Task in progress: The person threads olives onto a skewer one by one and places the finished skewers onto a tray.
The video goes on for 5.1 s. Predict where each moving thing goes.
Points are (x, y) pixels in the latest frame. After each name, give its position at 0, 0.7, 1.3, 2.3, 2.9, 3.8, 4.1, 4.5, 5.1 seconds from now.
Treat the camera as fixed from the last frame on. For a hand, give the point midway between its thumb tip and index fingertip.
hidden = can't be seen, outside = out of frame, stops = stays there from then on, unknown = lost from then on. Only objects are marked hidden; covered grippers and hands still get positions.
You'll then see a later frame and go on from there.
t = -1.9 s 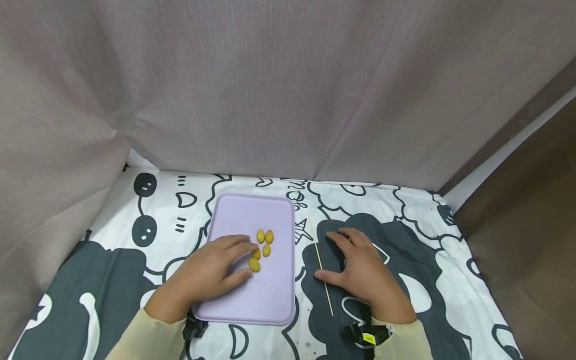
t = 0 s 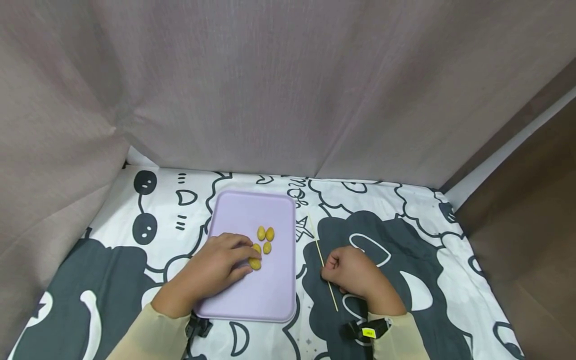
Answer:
wooden skewer: (323, 266) (331, 259) (308, 250) (290, 256) (289, 251) (286, 250) (286, 246) (282, 247) (277, 249)
green olive: (255, 264) (255, 259) (253, 250) (235, 235) (227, 228) (224, 225) stops
left hand: (266, 262) (268, 260) (263, 250) (250, 235) (242, 226) (236, 225) (234, 224) stops
right hand: (337, 272) (345, 263) (333, 268) (324, 268) (327, 266) (319, 261) (320, 258) (316, 259) (311, 262)

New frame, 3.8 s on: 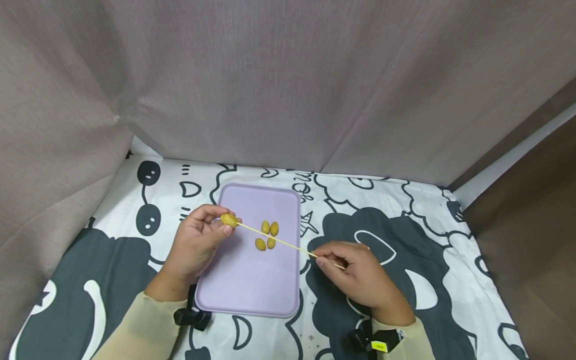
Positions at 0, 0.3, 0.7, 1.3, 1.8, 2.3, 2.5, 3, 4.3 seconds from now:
wooden skewer: (291, 246) (291, 242) (287, 243) (282, 245) (273, 243) (270, 242) (269, 242) (269, 245) (266, 253)
green olive: (229, 220) (228, 219) (224, 217) (226, 219) (238, 225) (254, 233) (260, 238) (273, 246) (287, 260)
left hand: (241, 220) (238, 219) (235, 216) (235, 219) (245, 229) (261, 237) (270, 239) (281, 246) (297, 259)
right hand: (324, 259) (326, 256) (321, 257) (316, 260) (309, 261) (307, 261) (307, 261) (307, 260) (312, 267)

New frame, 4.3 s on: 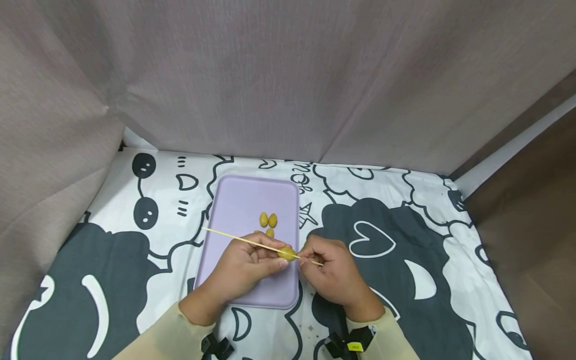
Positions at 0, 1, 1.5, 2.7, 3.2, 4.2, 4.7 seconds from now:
wooden skewer: (265, 247) (276, 233) stops
green olive: (286, 254) (298, 244) stops
green olive: (259, 238) (259, 238) (259, 237) (243, 224) (216, 209) stops
left hand: (296, 253) (269, 230) (270, 237) (255, 224) (232, 208) stops
right hand: (311, 261) (320, 251) stops

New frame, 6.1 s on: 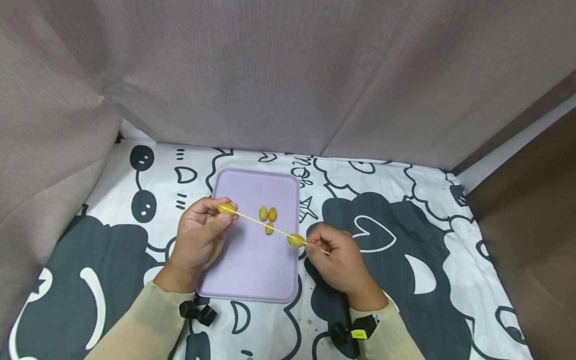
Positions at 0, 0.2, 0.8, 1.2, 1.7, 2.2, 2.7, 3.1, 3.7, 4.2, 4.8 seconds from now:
green olive: (227, 209) (229, 210) (240, 216) (249, 220) (259, 226) (268, 231) (273, 235) (275, 235) (283, 228) (280, 231) (279, 231)
left hand: (240, 209) (243, 210) (253, 217) (261, 221) (271, 227) (280, 230) (286, 235) (287, 235) (279, 226) stops

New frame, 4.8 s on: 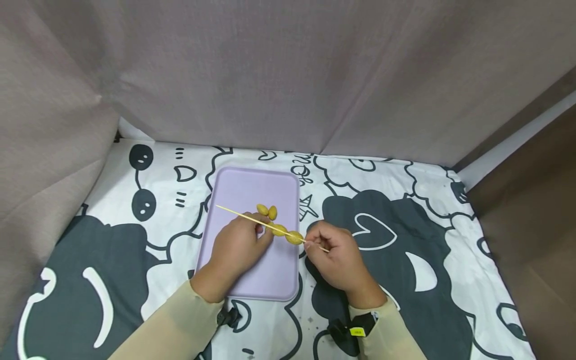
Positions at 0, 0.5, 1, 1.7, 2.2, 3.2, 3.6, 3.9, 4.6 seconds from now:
green olive: (268, 227) (261, 222) (256, 218) (236, 201) (225, 195) (225, 195) (227, 195) (231, 197) (243, 205)
left hand: (279, 226) (271, 223) (267, 215) (243, 198) (233, 194) (232, 193) (235, 195) (240, 198) (250, 208)

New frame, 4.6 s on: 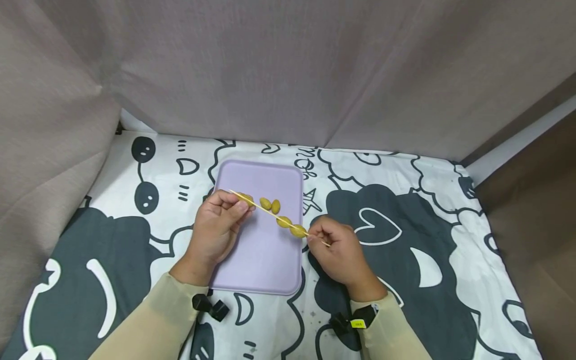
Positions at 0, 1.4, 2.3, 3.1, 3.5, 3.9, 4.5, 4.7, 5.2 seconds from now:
green olive: (246, 200) (266, 215) (273, 212) (277, 208) stops
green olive: (265, 203) (265, 203) (265, 203) (267, 206) (264, 212) (261, 208) (246, 201) (242, 199) (229, 190)
left hand: (253, 203) (276, 219) (269, 208) (275, 206) (277, 213) (277, 209) (263, 201) (257, 199) (244, 188)

